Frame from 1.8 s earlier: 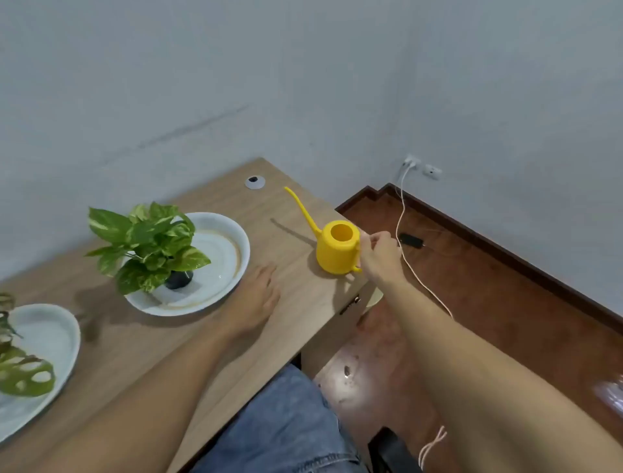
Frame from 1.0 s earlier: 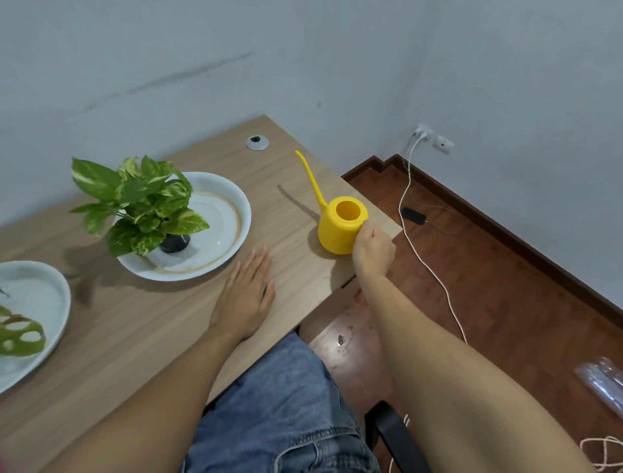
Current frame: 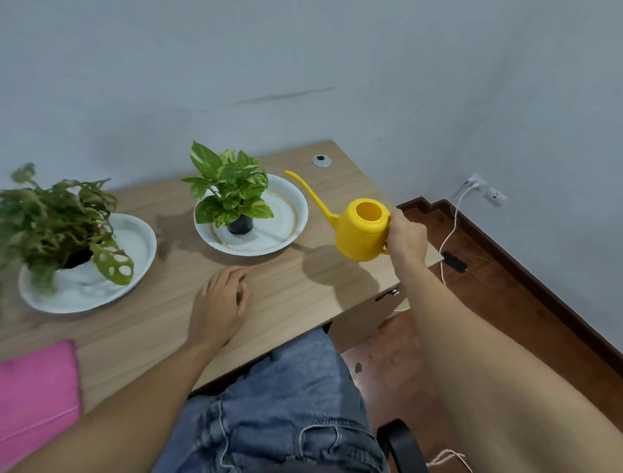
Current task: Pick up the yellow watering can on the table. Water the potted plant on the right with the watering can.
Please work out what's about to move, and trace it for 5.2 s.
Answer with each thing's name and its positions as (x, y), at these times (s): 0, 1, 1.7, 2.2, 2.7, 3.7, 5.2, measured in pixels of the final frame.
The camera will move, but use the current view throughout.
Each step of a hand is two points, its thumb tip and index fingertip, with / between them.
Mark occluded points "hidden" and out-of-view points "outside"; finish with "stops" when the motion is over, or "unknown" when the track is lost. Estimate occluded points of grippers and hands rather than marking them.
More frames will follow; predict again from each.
yellow watering can: (362, 231) (313, 166) (314, 152) (324, 161) (347, 163) (312, 149) (324, 156)
left hand: (243, 286)/(245, 275) (215, 284)/(195, 258) (216, 284)/(196, 258) (215, 284)/(196, 259) (216, 284)/(196, 258) (216, 284)/(195, 258) (203, 292)/(191, 267)
right hand: (393, 214)/(385, 233) (336, 130)/(342, 153) (329, 112)/(345, 133) (340, 120)/(359, 140) (364, 125)/(383, 143) (328, 107)/(346, 125) (347, 116)/(359, 141)

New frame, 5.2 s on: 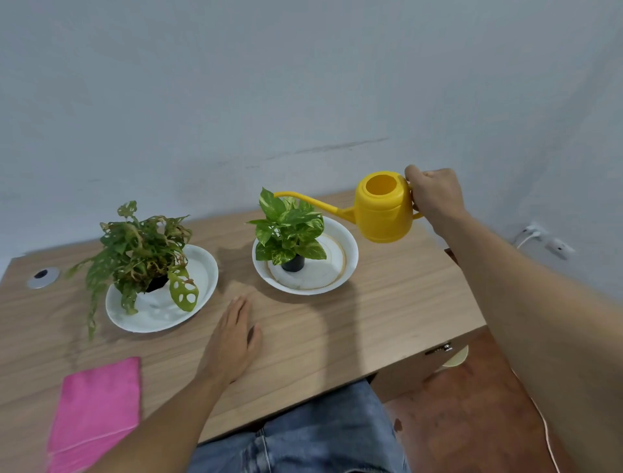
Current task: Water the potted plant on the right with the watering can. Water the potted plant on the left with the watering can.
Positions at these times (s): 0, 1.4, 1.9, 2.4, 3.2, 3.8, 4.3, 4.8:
yellow watering can: (383, 208) (244, 212) (255, 217) (267, 207) (244, 220) (278, 217) (246, 212) (252, 223)
left hand: (255, 325)/(246, 299) (204, 363)/(189, 328) stops
right hand: (409, 174)/(419, 196) (253, 168)/(272, 184) (264, 177)/(286, 186) (280, 171)/(296, 184) (254, 179)/(275, 191) (293, 178)/(308, 193) (264, 173)/(278, 190) (264, 181)/(282, 194)

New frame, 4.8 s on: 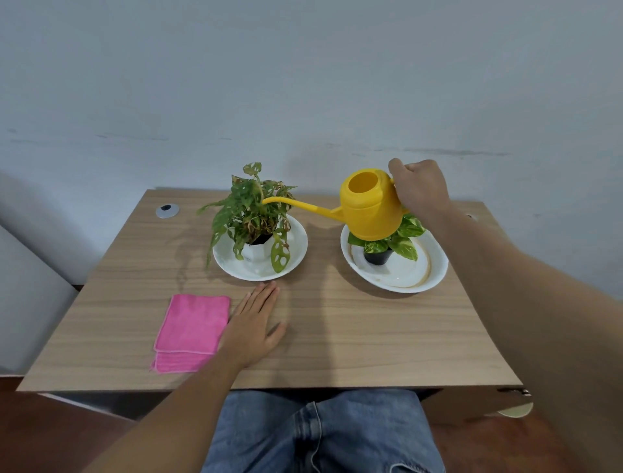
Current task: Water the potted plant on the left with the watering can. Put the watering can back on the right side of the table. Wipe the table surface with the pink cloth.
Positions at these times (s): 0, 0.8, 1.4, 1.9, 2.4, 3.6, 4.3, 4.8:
yellow watering can: (371, 206) (404, 239) (446, 278) (495, 299) (511, 306) (505, 307) (512, 308) (512, 308)
pink cloth: (192, 333) (192, 333) (192, 333) (192, 333) (192, 333) (192, 333) (192, 333) (205, 331)
left hand: (282, 322)/(275, 288) (283, 321)/(276, 289) (310, 324)/(305, 294) (353, 327)/(350, 293) (354, 324)/(352, 289) (352, 317)/(350, 286) (254, 317)/(254, 294) (213, 328)/(204, 301)
right hand: (394, 168)/(412, 184) (442, 207)/(443, 229) (495, 265)/(488, 284) (553, 301)/(536, 308) (567, 309)/(542, 319) (527, 293)/(540, 291) (359, 291)/(363, 279) (283, 305)/(281, 293)

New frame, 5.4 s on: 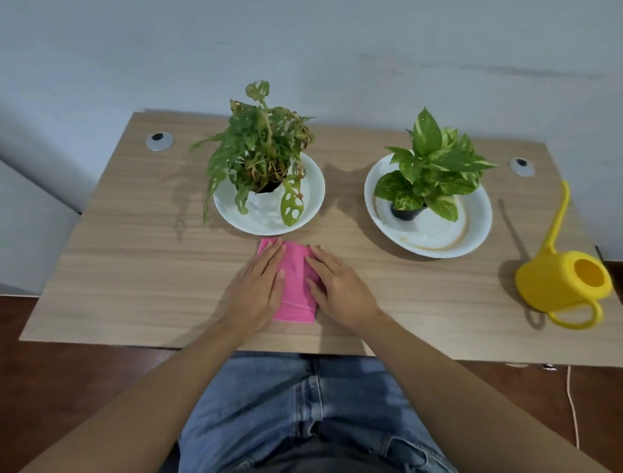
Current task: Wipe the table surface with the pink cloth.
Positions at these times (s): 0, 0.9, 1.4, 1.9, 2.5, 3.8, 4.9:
pink cloth: (288, 281) (293, 277) (310, 275) (336, 254) (340, 225) (315, 244) (365, 266)
left hand: (280, 271)/(281, 246) (281, 265)/(285, 234) (283, 270)/(286, 235) (282, 271)/(286, 234) (281, 271)/(283, 233) (276, 261)/(284, 230) (282, 273)/(282, 236)
right hand: (309, 280)/(310, 256) (284, 269)/(296, 239) (302, 274)/(309, 239) (321, 254)/(333, 223) (327, 226)/(336, 196) (297, 239)/(314, 214) (349, 266)/(359, 234)

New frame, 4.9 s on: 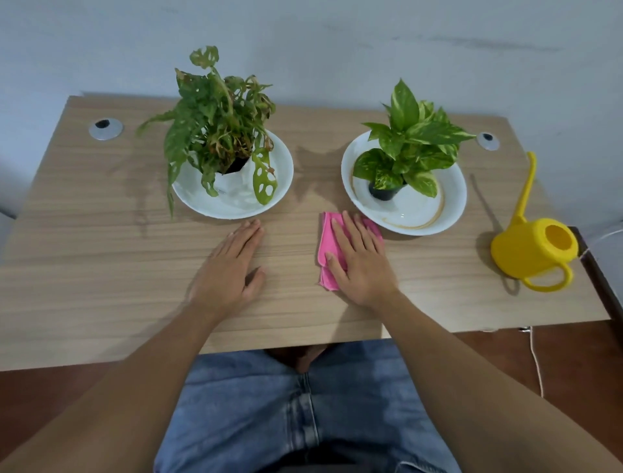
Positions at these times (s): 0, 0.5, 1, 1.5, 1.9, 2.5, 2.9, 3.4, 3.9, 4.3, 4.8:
pink cloth: (349, 251) (420, 275) (406, 273) (330, 226) (317, 198) (309, 227) (311, 198) (296, 236) (224, 269) (155, 236) (215, 265)
left hand: (262, 266)/(258, 226) (263, 269)/(258, 228) (266, 268)/(260, 228) (264, 267)/(257, 228) (263, 266)/(257, 226) (263, 267)/(255, 228) (255, 266)/(252, 234) (123, 267)/(116, 229) (122, 269)/(109, 231) (113, 267)/(106, 233) (115, 271)/(103, 234)
right hand: (332, 252)/(339, 218) (402, 273)/(420, 246) (387, 271)/(405, 243) (314, 228)/(324, 198) (305, 199)/(315, 172) (290, 227)/(299, 196) (294, 199)/(307, 173) (276, 237)/(285, 205) (203, 277)/(202, 238) (129, 247)/(129, 211) (198, 274)/(193, 236)

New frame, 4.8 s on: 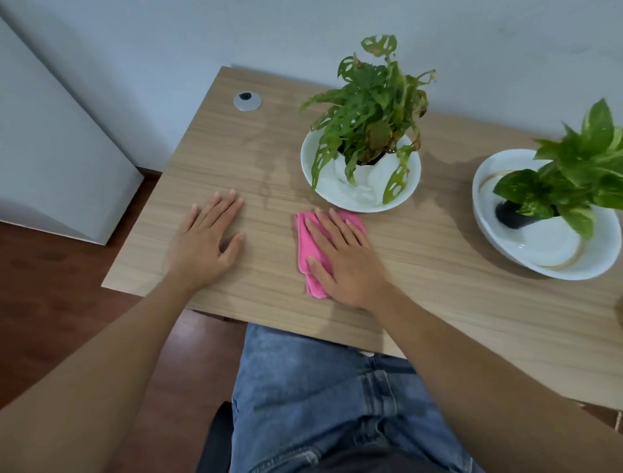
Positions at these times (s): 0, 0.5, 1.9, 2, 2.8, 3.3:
pink cloth: (329, 252) (424, 230) (348, 252) (322, 252) (232, 240) (240, 241)
left hand: (241, 233)/(238, 197) (263, 230)/(251, 203) (219, 226)/(212, 195) (216, 227)/(211, 198) (198, 211)/(197, 192) (238, 228)/(227, 199)
right hand: (312, 256)/(314, 218) (407, 223)/(424, 196) (328, 256)/(336, 217) (301, 257)/(309, 217) (242, 244)/(261, 207) (261, 246)/(274, 211)

